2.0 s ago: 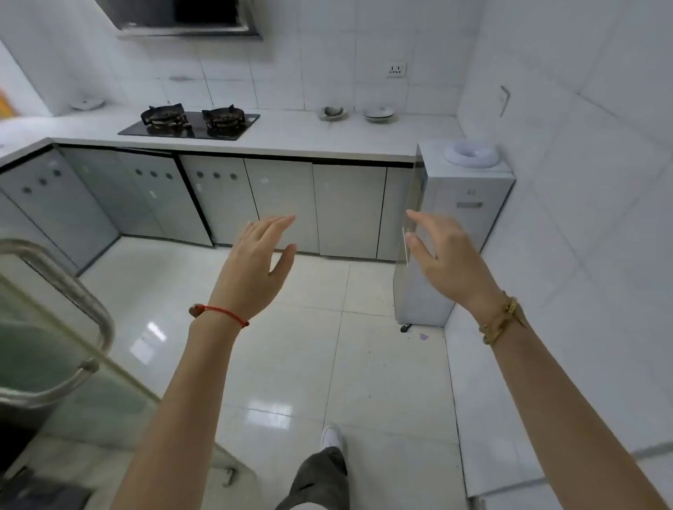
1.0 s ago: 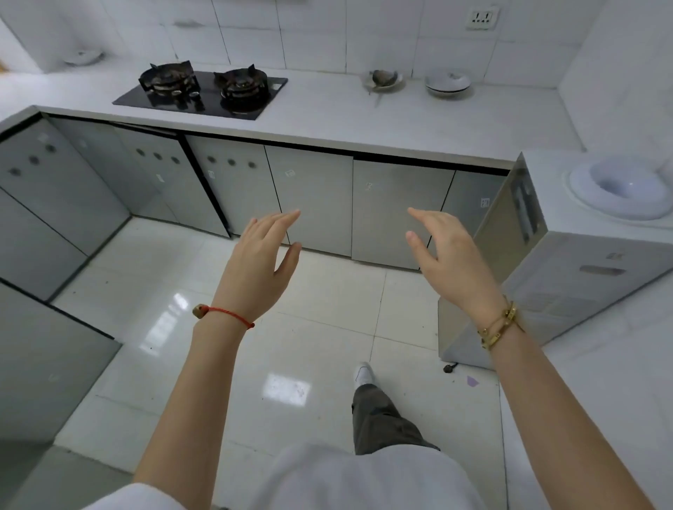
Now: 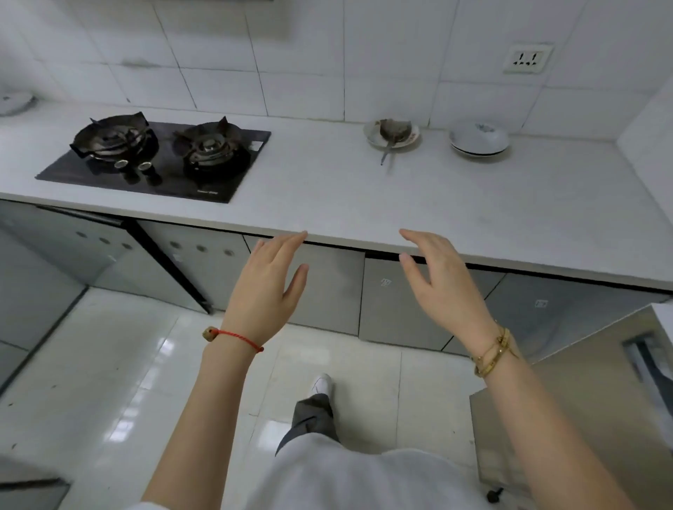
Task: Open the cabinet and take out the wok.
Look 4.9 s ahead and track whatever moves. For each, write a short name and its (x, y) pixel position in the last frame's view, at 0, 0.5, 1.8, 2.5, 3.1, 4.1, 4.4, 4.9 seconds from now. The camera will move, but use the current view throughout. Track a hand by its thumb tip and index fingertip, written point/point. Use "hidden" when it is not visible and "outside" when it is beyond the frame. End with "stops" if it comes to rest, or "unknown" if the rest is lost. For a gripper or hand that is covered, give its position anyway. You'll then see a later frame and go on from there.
gray cabinet door with black trim: (404, 310) (404, 310) (404, 310) (404, 310) (404, 310) (407, 312) (417, 323) (437, 335)
left hand: (304, 267)/(303, 237) (298, 179)/(308, 160) (315, 211)/(329, 196) (335, 286)/(344, 269) (355, 294)/(359, 276) (360, 298)/(364, 282) (364, 318)/(369, 309) (390, 359)/(392, 354)
right hand: (404, 255)/(403, 232) (365, 183)/(371, 170) (375, 224)/(386, 216) (374, 287)/(381, 277) (374, 278)/(378, 270) (368, 267)/(366, 271) (370, 290)/(370, 304) (393, 334)/(396, 351)

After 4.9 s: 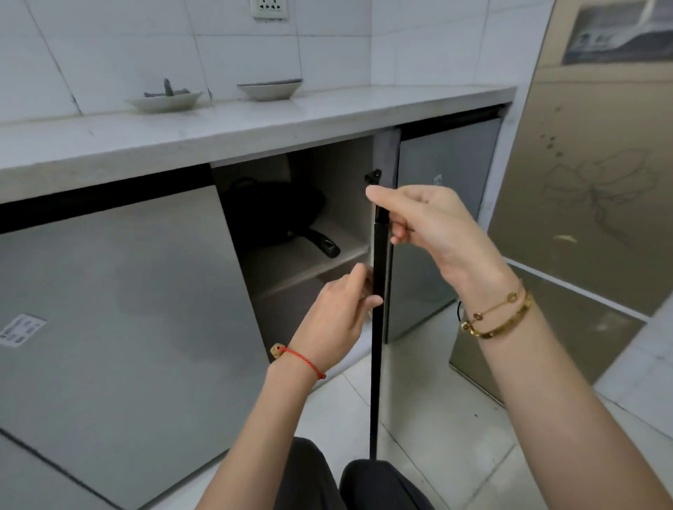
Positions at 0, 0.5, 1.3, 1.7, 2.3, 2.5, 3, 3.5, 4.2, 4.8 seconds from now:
gray cabinet door with black trim: (381, 294) (438, 264) (475, 267) (475, 262) (474, 265) (490, 266) (531, 117) stops
left hand: (381, 295)/(375, 287) (497, 296)/(481, 282) (568, 282)/(572, 234) (562, 286)/(574, 234) (534, 283)/(538, 243) (502, 278)/(505, 242) (360, 268)/(353, 242) (302, 236)/(295, 237) (303, 229)/(306, 233) (314, 245)/(319, 249)
right hand: (367, 187)/(392, 221) (521, 182)/(523, 182) (643, 160)/(636, 155) (643, 156)/(638, 149) (634, 160)/(635, 143) (600, 155)/(597, 137) (398, 207)/(392, 211) (319, 225)/(324, 220) (301, 244)/(306, 245) (315, 259)/(315, 260)

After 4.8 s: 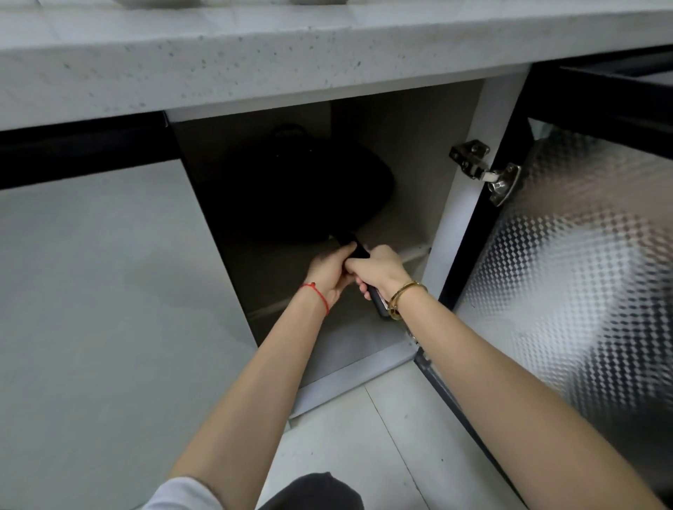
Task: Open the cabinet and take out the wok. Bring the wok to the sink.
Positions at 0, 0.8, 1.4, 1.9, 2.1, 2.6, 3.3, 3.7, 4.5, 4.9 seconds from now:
black wok with long handle: (305, 189) (385, 186) (554, 173) hidden hidden hidden hidden hidden hidden hidden
left hand: (355, 246)/(361, 250) (438, 315)/(456, 325) outside unknown
right hand: (354, 271)/(354, 273) (436, 343)/(438, 365) unknown

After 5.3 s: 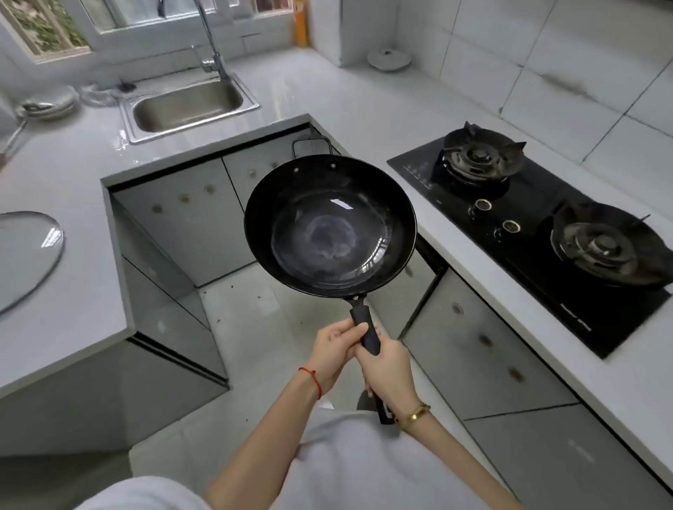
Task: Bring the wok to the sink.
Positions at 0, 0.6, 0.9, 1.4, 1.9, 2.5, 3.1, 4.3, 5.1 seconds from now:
black wok with long handle: (330, 226) (315, 124) (323, 87) (342, 60) (368, 48) (387, 67) (388, 72) stops
left hand: (366, 329)/(374, 326) (349, 198)/(352, 196) (350, 159)/(352, 154) (340, 118)/(345, 122) (338, 95)/(343, 104) (349, 104)/(353, 112) (347, 109)/(352, 115) (351, 110)/(347, 122) (350, 111)/(351, 121)
right hand: (360, 342)/(362, 360) (339, 205)/(337, 211) (340, 163)/(342, 174) (330, 123)/(328, 128) (329, 98)/(325, 103) (342, 106)/(340, 114) (339, 109)/(336, 115) (335, 118)/(331, 122) (339, 119)/(338, 122)

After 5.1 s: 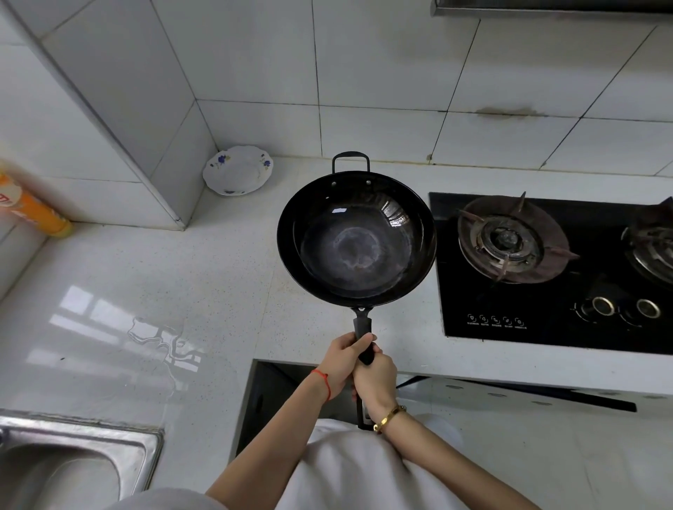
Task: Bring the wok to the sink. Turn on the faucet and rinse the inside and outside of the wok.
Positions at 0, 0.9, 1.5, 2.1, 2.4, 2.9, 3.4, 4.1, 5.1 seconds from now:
black wok with long handle: (356, 239) (252, 291) outside outside outside outside outside outside outside
left hand: (372, 337)/(376, 342) (357, 369)/(361, 372) outside/(309, 504) outside outside outside outside outside outside
right hand: (356, 355)/(352, 357) (350, 398)/(346, 398) outside outside outside outside outside outside outside

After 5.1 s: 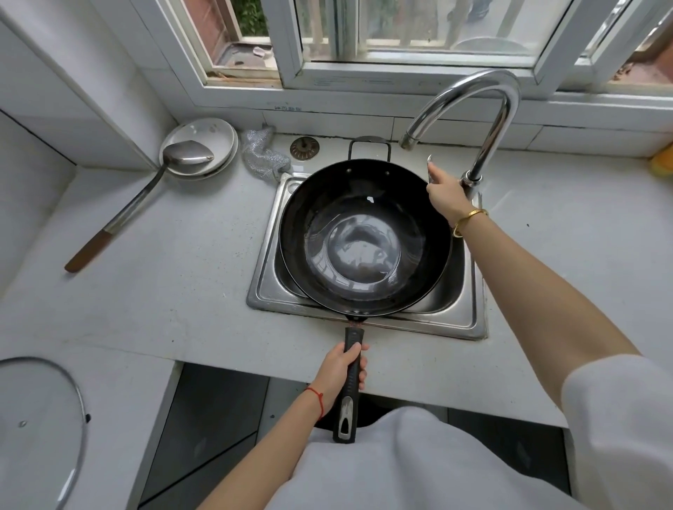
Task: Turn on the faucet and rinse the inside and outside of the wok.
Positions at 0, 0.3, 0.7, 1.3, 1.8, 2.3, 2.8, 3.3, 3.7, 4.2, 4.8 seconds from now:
black wok with long handle: (365, 238) (366, 238) (366, 238) (363, 239) (359, 242) (359, 247) (361, 239) (345, 229) (356, 248) (344, 229) (348, 245)
chrome faucet lever: (432, 171) (431, 171) (431, 171) (432, 191) (432, 191) (432, 191) (432, 191) (432, 191) (432, 191) hidden hidden
left hand: (361, 347)/(368, 351) (361, 347)/(368, 350) (360, 348)/(368, 351) (359, 347)/(366, 351) (362, 343)/(366, 348) (368, 343)/(372, 352) (379, 349)/(381, 360) (376, 346)/(374, 358) (380, 354)/(381, 365) (384, 352)/(381, 364) (379, 354)/(380, 371)
right hand: (432, 193)/(432, 165) (434, 196)/(431, 166) (431, 195)/(428, 166) (411, 280)/(405, 296) (337, 369)/(338, 368) (351, 364)/(348, 366) (358, 370)/(360, 369) (355, 372)/(351, 374) (357, 375)/(355, 384) (359, 371)/(358, 368) (356, 380)/(355, 388)

